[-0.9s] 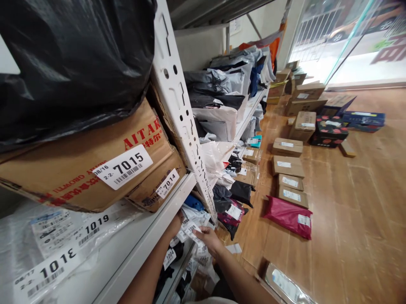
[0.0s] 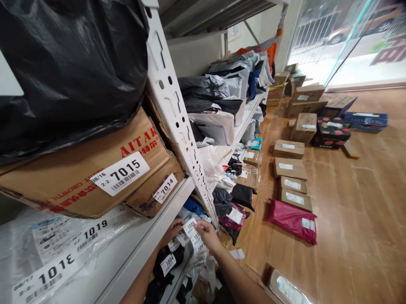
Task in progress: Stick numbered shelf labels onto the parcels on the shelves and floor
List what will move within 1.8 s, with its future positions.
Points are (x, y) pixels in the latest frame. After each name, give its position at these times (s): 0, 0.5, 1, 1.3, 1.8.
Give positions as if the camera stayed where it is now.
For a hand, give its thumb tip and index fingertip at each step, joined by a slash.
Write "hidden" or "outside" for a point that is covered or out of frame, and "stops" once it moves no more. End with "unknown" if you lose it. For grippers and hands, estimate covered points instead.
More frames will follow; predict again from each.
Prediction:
long strip of white numbered labels: (198, 243) (195, 255) (217, 253) (207, 236) (200, 230)
white number label 1009: (190, 226) (186, 232) (184, 234) stops
left hand: (181, 224)/(185, 230) (181, 221)/(181, 218) (186, 218)/(193, 203) (187, 223)/(193, 214) (191, 213)/(191, 213)
right hand: (194, 224)/(194, 230) (186, 227)/(192, 235) (215, 239)/(217, 245) (204, 219)/(202, 222) (194, 213)/(198, 221)

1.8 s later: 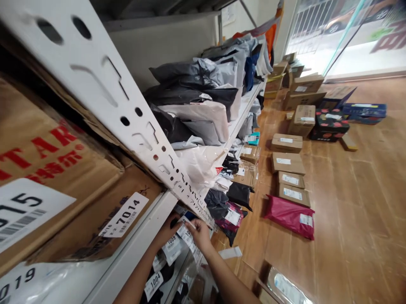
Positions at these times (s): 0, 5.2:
long strip of white numbered labels: (191, 241) outside
right hand: (185, 222)/(190, 230) outside

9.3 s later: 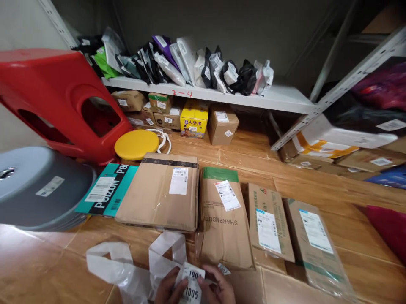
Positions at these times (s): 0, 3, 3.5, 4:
long strip of white numbered labels: (190, 285) (143, 265) (136, 263) (122, 269)
left hand: (187, 280)/(192, 289) (135, 274)/(141, 274) (128, 272)/(141, 262) (118, 265)/(128, 262)
right hand: (204, 274)/(201, 273) (167, 233)/(153, 236) unknown

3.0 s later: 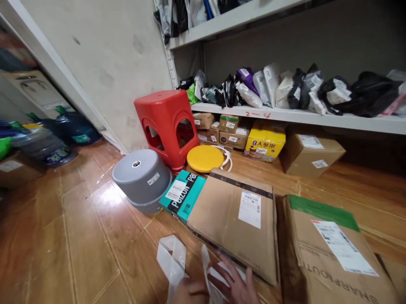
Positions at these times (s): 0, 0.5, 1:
long strip of white numbered labels: (213, 285) (203, 278) (196, 277)
left hand: (205, 291)/(208, 294) (199, 284)/(205, 279) (194, 270)/(197, 272)

